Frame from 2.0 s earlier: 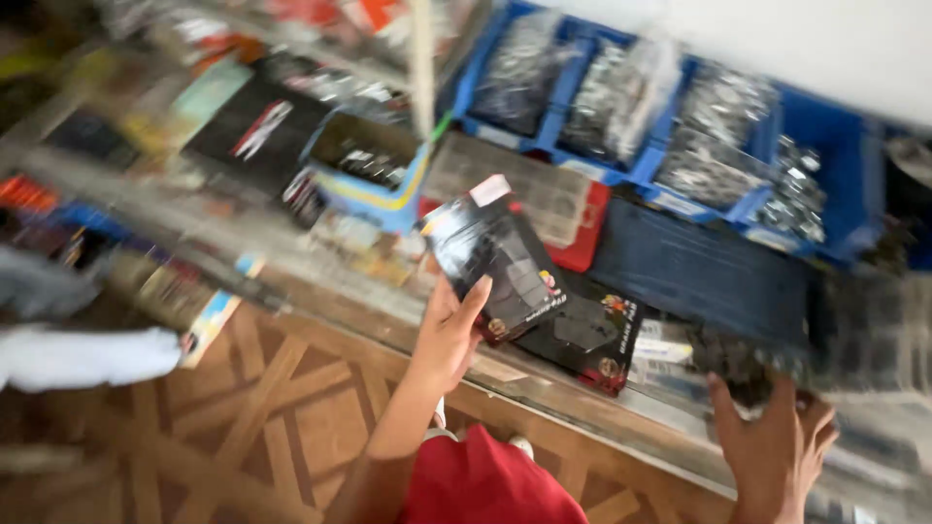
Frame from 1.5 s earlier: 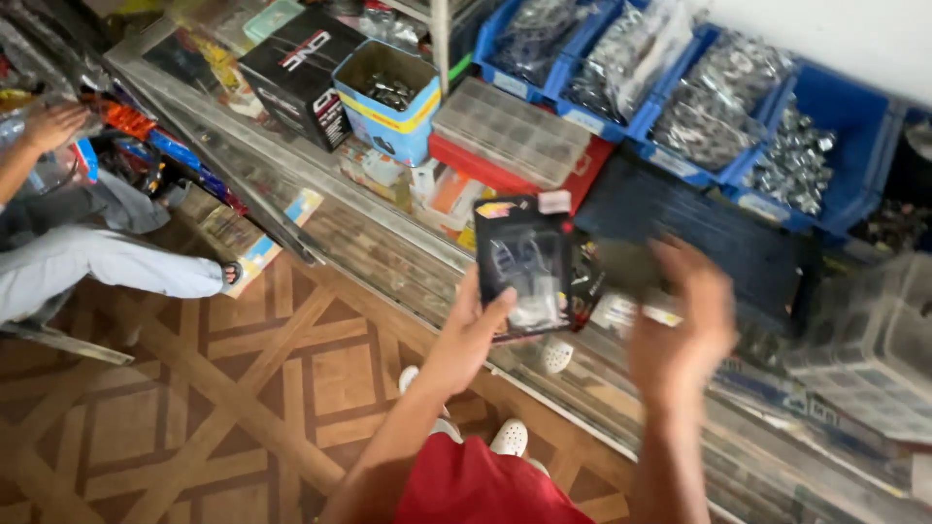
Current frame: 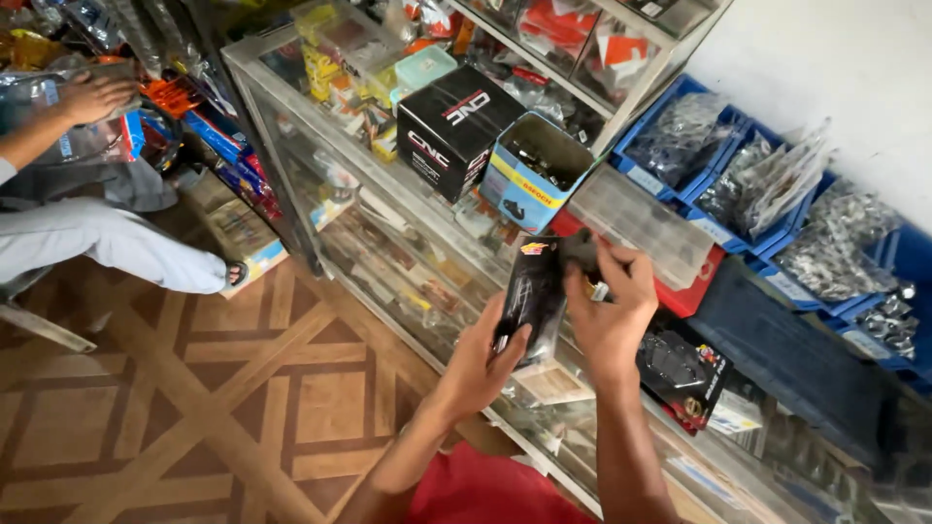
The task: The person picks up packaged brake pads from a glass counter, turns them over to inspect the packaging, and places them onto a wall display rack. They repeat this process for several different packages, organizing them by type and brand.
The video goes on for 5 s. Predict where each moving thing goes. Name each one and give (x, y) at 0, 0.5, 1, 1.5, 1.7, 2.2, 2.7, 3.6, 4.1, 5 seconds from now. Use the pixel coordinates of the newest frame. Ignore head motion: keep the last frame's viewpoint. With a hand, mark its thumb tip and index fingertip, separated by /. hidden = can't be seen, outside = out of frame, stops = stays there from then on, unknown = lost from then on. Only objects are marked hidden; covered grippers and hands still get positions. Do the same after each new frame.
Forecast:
black brake pad package with white back: (533, 298) (549, 309) (628, 280) (676, 297) (699, 318) (702, 353) (645, 330) (699, 324) (652, 364) (633, 329)
small dark gray wiping cloth: (581, 252) (550, 259) (599, 355) (691, 379) (741, 361) (740, 319) (676, 320) (721, 368) (722, 323) (641, 367)
left hand: (528, 330)/(531, 292) (544, 330)/(545, 282) (585, 309)/(597, 261) (663, 334)/(633, 295) (685, 354)/(664, 312) (670, 382)/(665, 341) (608, 342)/(609, 309) (675, 333)/(647, 272) (628, 359)/(642, 357) (576, 312)/(611, 311)
right hand: (571, 265)/(587, 242) (544, 269)/(560, 240) (606, 374)/(608, 352) (697, 395)/(717, 373) (745, 374)/(764, 351) (739, 321)/(762, 310) (684, 337)/(702, 307) (694, 378)/(727, 353) (738, 329)/(748, 294) (634, 402)/(652, 347)

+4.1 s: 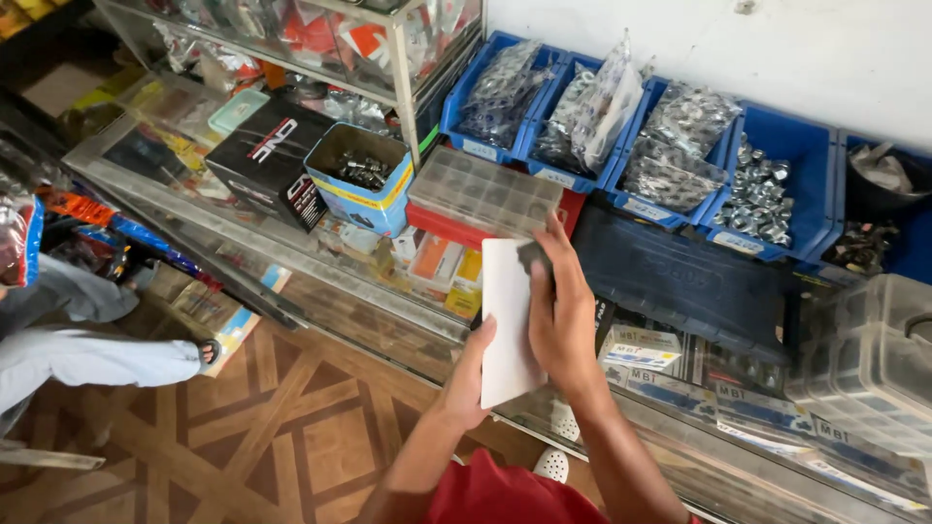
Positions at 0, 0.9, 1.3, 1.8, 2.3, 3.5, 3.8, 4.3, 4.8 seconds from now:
black brake pad package with white back: (511, 320) (478, 292) (455, 261) (460, 272) (501, 216) outside outside outside outside
small dark gray wiping cloth: (534, 262) (477, 330) (446, 336) (466, 340) (563, 310) outside outside outside outside
left hand: (488, 322)/(517, 313) (416, 292)/(472, 278) (402, 271)/(438, 247) (431, 266)/(488, 254) (468, 253)/(473, 203) outside outside outside outside
right hand: (538, 265)/(535, 227) (465, 369)/(471, 308) (428, 394)/(434, 320) (456, 368)/(461, 312) (521, 315)/(543, 273) outside outside outside outside

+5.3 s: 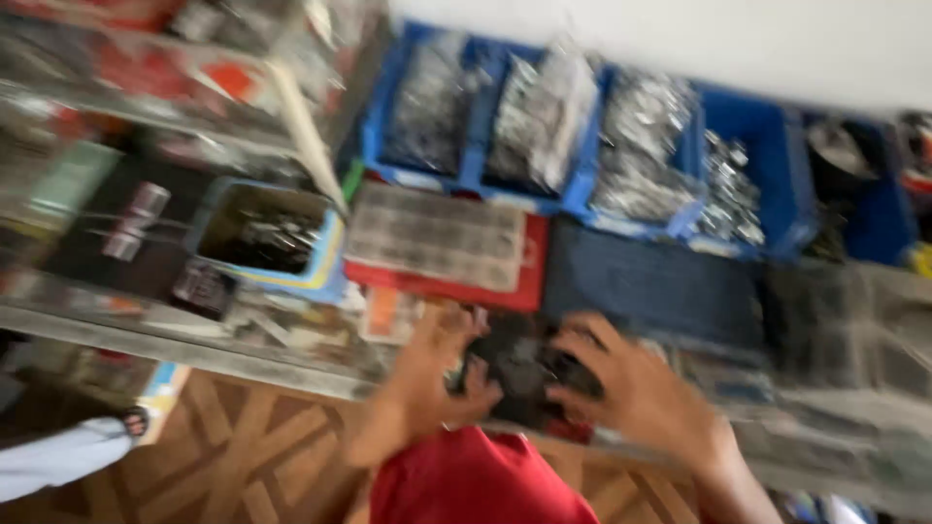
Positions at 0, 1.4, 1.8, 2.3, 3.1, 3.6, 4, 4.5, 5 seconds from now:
black and red brake pad package: (518, 367) (478, 324) (468, 360) (458, 298) (493, 324) (541, 341) (575, 311) (562, 377) (504, 489)
small dark gray wiping cloth: (577, 370) (572, 368) (632, 361) (512, 304) (513, 276) (556, 260) (536, 327) (619, 358) (573, 422)
left hand: (490, 394)/(485, 330) (462, 350)/(472, 332) (458, 380)/(452, 325) (438, 310)/(449, 275) (476, 332)/(490, 303) (514, 355)/(527, 333) (477, 332)/(531, 332) (502, 372)/(503, 328) (453, 460)/(460, 425)
right hand: (556, 396)/(557, 347) (539, 384)/(544, 346) (605, 379)/(620, 358) (508, 319)/(513, 281) (513, 301)/(527, 271) (551, 289)/(569, 263) (527, 364)/(526, 334) (618, 373)/(626, 351) (559, 431)/(556, 424)

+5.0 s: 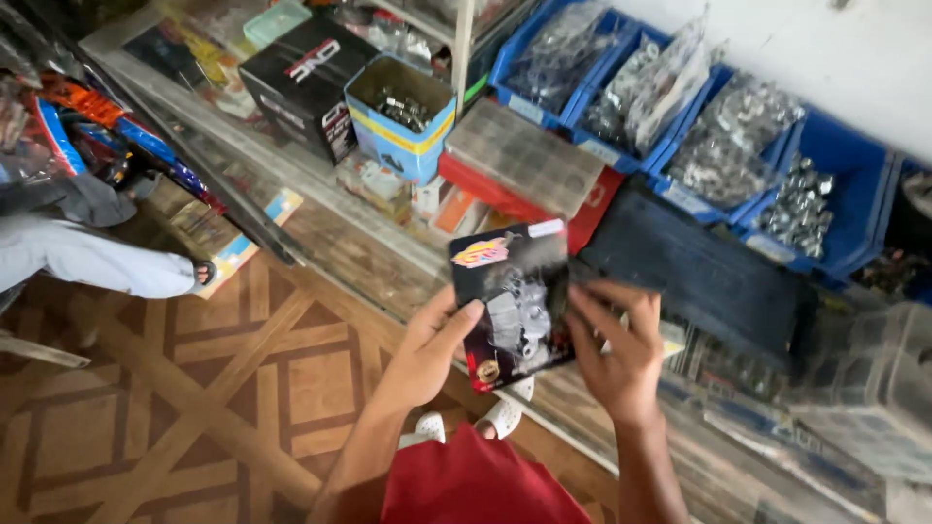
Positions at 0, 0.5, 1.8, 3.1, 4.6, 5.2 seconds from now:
black and red brake pad package: (513, 306) (505, 339) (490, 323) (660, 328) outside outside
small dark gray wiping cloth: (582, 298) (484, 349) (508, 344) (699, 297) outside outside
left hand: (473, 308)/(487, 291) (440, 338)/(462, 320) (463, 342)/(499, 333) (651, 350)/(659, 298) outside unknown
right hand: (567, 309)/(568, 290) (469, 378)/(468, 359) (489, 385)/(521, 313) (697, 370)/(708, 276) outside outside

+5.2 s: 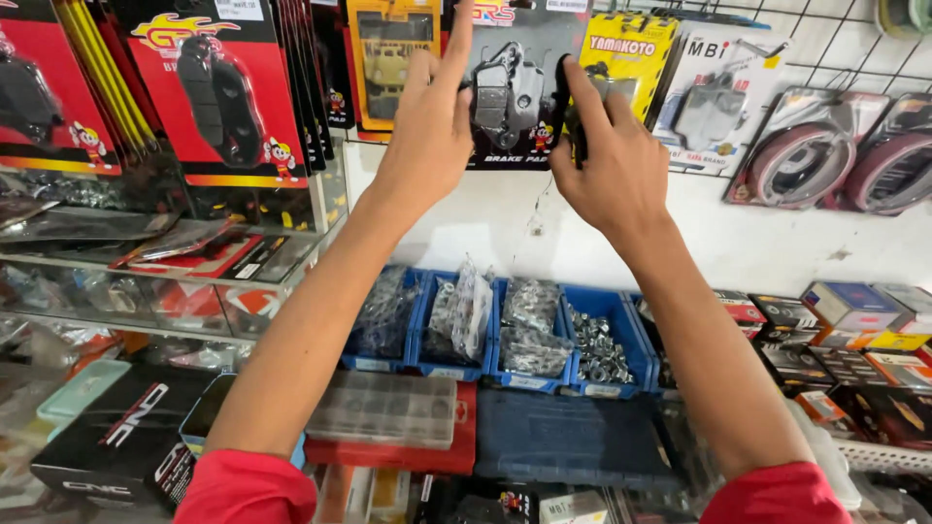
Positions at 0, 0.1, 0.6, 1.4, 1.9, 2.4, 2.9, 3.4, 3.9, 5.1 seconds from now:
black and red brake pad package: (478, 505) (478, 505) (478, 505) (478, 505) outside (459, 504) (444, 506) (470, 515) (452, 482) (454, 494)
small dark gray wiping cloth: (582, 124) (577, 127) (568, 98) outside outside (527, 517) outside (464, 453) outside hidden
left hand: (465, 92)/(473, 7) (473, 100)/(476, 10) (500, 102)/(482, 29) outside/(427, 501) outside outside/(446, 503) (413, 511)/(421, 483) (461, 510)/(469, 484) (417, 495)/(425, 477) (425, 510)/(418, 480)
right hand: (570, 138)/(569, 61) (568, 128)/(574, 49) (555, 119)/(564, 56) outside/(515, 504) outside/(505, 517) outside/(523, 488) outside (477, 471)/(469, 446) outside outside/(394, 493)

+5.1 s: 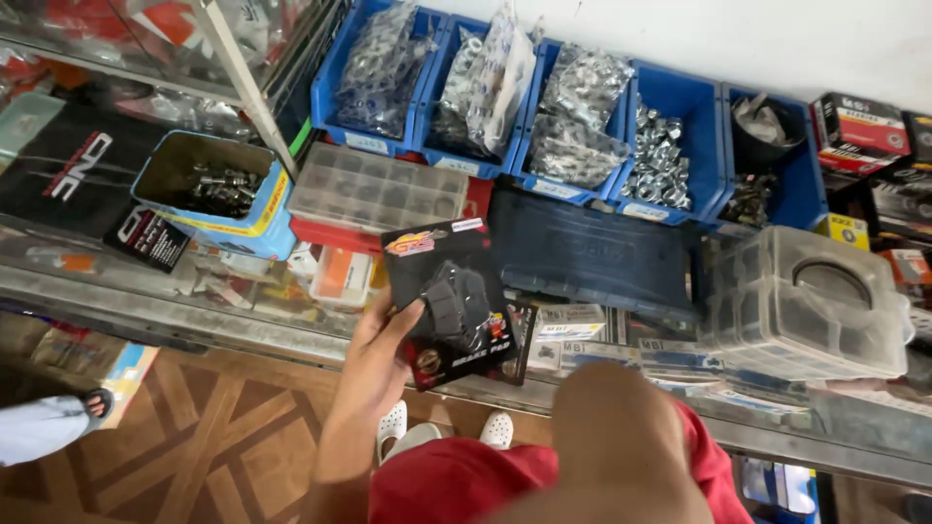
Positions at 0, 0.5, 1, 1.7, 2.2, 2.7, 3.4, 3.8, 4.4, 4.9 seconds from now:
black and red brake pad package: (449, 301) (437, 306) (431, 248) (466, 277) (411, 301) (447, 294) (438, 287) (486, 310) (537, 308) (520, 313)
small dark gray wiping cloth: hidden hidden hidden hidden (484, 311) (493, 306) (506, 299) (572, 274) hidden hidden
left hand: (417, 307)/(415, 274) (404, 316)/(413, 284) (398, 320)/(406, 298) (407, 291)/(447, 281) (373, 315)/(387, 288) (413, 314)/(436, 293) (405, 302)/(414, 275) (450, 311)/(455, 275) (523, 322)/(555, 309) (492, 329)/(524, 303)

